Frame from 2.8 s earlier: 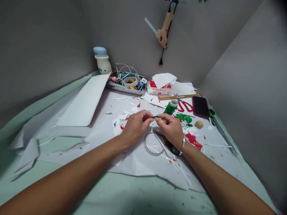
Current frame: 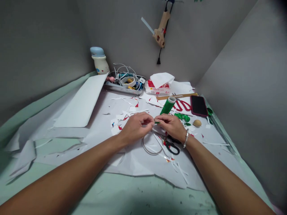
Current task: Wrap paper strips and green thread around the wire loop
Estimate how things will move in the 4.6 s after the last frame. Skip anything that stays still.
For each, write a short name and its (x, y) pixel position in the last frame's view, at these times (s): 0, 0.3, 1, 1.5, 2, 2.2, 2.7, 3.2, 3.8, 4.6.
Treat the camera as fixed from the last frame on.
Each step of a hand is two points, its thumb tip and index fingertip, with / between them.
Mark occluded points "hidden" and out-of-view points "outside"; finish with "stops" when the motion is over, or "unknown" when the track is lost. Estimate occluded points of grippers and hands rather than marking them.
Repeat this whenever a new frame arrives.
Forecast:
right hand: (156, 121)/(153, 123) (157, 122)/(154, 124) (157, 121)/(154, 123) (157, 121)/(155, 123) (158, 121)/(155, 123) (154, 126)/(152, 127) (155, 124)/(152, 126) (156, 122)/(154, 124) (155, 124)/(153, 126) (156, 126)/(154, 129)

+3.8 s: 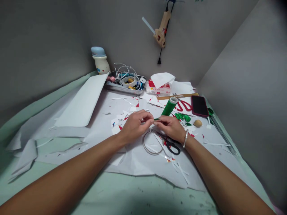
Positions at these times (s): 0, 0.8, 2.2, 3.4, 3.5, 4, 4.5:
thin wire with paper strip wrapped in green thread: (155, 119) (153, 121) (158, 127) (152, 118) stops
left hand: (152, 121)/(154, 123) (150, 122)/(152, 124) (154, 127)/(156, 129) (149, 120)/(151, 121) stops

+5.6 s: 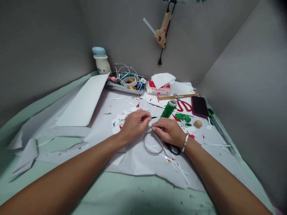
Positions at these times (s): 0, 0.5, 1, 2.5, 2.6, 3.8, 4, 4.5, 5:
thin wire with paper strip wrapped in green thread: (153, 118) (154, 118) (155, 119) (153, 123) (155, 126) (157, 122) (153, 119) (153, 117) (153, 116)
left hand: (149, 120)/(152, 121) (150, 120)/(153, 121) (151, 121)/(154, 122) (151, 124)/(153, 125) (152, 126)/(155, 128) (154, 123)/(156, 124) (151, 121)/(152, 123) (150, 120)/(152, 121) (150, 118)/(151, 120)
right hand: (154, 128)/(151, 129) (155, 128)/(152, 129) (155, 128)/(152, 130) (156, 125)/(154, 126) (158, 122)/(155, 124) (158, 123)/(155, 125) (155, 127)/(152, 128) stops

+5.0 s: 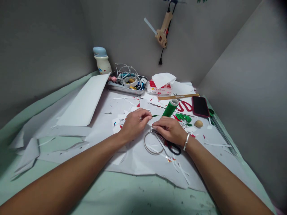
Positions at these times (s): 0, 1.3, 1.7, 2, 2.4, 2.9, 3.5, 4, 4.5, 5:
thin wire with paper strip wrapped in green thread: (153, 116) (158, 126) (156, 120) (154, 122) (156, 119) (159, 124) (159, 124) (159, 125) (159, 127) (157, 124)
left hand: (151, 118)/(152, 119) (155, 128)/(157, 130) (152, 122)/(155, 123) (150, 124)/(153, 125) (152, 121)/(155, 122) (154, 126)/(158, 127) (153, 124)/(158, 126) (153, 125)/(157, 126) (154, 126)/(158, 128) (152, 124)/(155, 125)
right hand: (156, 127)/(153, 128) (160, 120)/(158, 122) (158, 123)/(156, 126) (158, 124)/(156, 126) (158, 124)/(154, 126) (159, 121)/(157, 123) stops

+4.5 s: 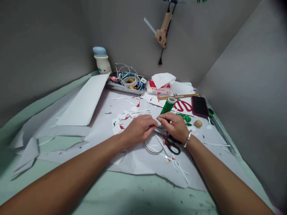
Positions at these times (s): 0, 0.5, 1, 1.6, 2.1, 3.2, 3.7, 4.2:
thin wire with paper strip wrapped in green thread: (158, 127) (156, 124) (154, 124) (156, 125) (153, 122) (153, 121) (153, 119) (155, 120)
left hand: (153, 126)/(157, 128) (151, 124)/(155, 125) (150, 122)/(153, 124) (151, 124)/(155, 126) (150, 123)/(153, 125) (149, 122)/(153, 124) (148, 120)/(152, 122) (150, 121)/(153, 124)
right hand: (159, 120)/(156, 122) (159, 121)/(156, 123) (157, 123)/(154, 125) (159, 120)/(156, 123) (157, 123)/(153, 125) (156, 124)/(153, 125) (155, 125)/(152, 127) (156, 126)/(154, 128)

